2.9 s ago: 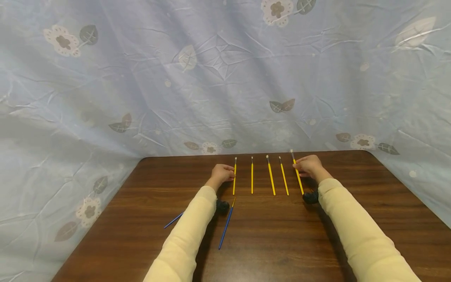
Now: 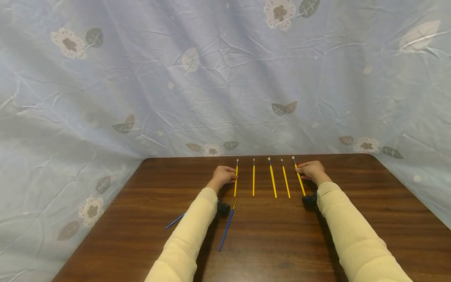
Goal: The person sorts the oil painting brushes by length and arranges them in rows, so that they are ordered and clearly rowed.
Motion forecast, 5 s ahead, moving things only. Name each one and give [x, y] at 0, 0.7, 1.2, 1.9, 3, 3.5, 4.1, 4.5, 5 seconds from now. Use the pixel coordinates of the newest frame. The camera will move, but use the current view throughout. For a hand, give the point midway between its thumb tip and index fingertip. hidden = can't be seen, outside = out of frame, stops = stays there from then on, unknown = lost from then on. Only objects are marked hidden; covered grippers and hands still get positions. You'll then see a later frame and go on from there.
left hand: [236, 174] [237, 173] [234, 176] [231, 195] [232, 216] stops
right hand: [295, 168] [297, 163] [295, 164] [307, 173] [323, 199] [322, 203] [321, 206] stops

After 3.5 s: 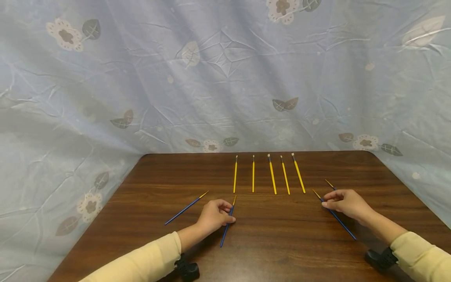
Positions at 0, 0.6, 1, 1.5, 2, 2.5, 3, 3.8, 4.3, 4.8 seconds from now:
blue paintbrush: [228, 222] [228, 221] [229, 221] [229, 221] [229, 222] [231, 222] [231, 220] [240, 225] [246, 224] [251, 224]
blue paintbrush: [335, 215] [335, 215] [335, 215] [335, 214] [336, 214] [335, 214] [337, 213] [324, 218] [302, 222] [286, 224]
left hand: [233, 214] [233, 215] [232, 215] [230, 215] [229, 216] [233, 216] [234, 214] [242, 215] [248, 214] [251, 215]
right hand: [322, 200] [321, 203] [322, 205] [322, 206] [323, 205] [323, 205] [324, 204] [313, 204] [294, 207] [281, 211]

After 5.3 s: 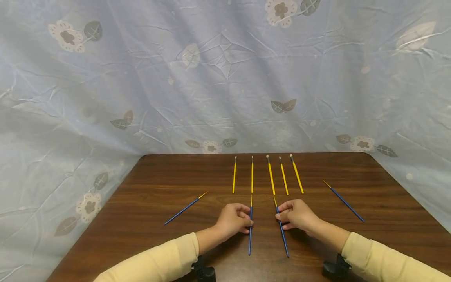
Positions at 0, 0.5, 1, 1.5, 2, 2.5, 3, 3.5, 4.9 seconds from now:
left hand: [251, 217] [252, 220] [253, 221] [252, 221] [252, 221] [252, 221] [252, 219] [251, 221] [185, 194]
right hand: [276, 214] [274, 216] [274, 217] [274, 216] [273, 217] [273, 216] [274, 215] [277, 212] [337, 185]

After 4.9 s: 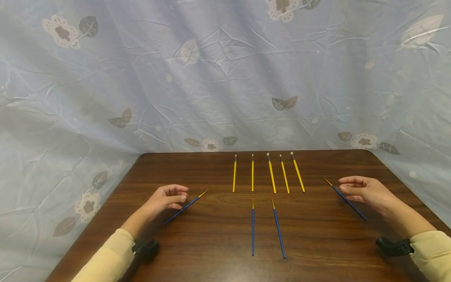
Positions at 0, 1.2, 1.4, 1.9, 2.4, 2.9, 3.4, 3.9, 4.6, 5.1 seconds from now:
blue paintbrush: [185, 208] [185, 208] [186, 207] [186, 207] [187, 207] [187, 206] [187, 205] [187, 205] [193, 206] [204, 212]
blue paintbrush: [345, 199] [345, 199] [345, 199] [347, 200] [347, 200] [347, 199] [347, 197] [347, 197] [339, 195] [329, 202]
left hand: [186, 193] [190, 199] [190, 200] [191, 201] [192, 202] [192, 204] [191, 203] [191, 202] [197, 199] [208, 204]
right hand: [339, 184] [342, 191] [341, 191] [339, 193] [338, 193] [338, 193] [338, 192] [339, 192] [332, 191] [320, 196]

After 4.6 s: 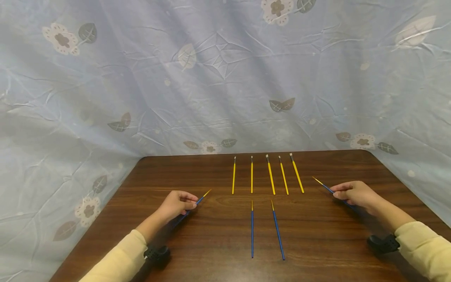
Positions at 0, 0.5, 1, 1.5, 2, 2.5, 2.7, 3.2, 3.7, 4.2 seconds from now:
blue paintbrush: [192, 208] [202, 215] [214, 222] [222, 225] [226, 227] stops
blue paintbrush: [337, 196] [327, 202] [313, 209] [304, 219] [299, 224] [298, 223] [297, 224] [297, 224] [297, 226] [297, 228]
left hand: [197, 202] [207, 206] [218, 211] [224, 215] [228, 217] stops
right hand: [330, 191] [319, 196] [307, 204] [298, 211] [295, 217] [293, 218] stops

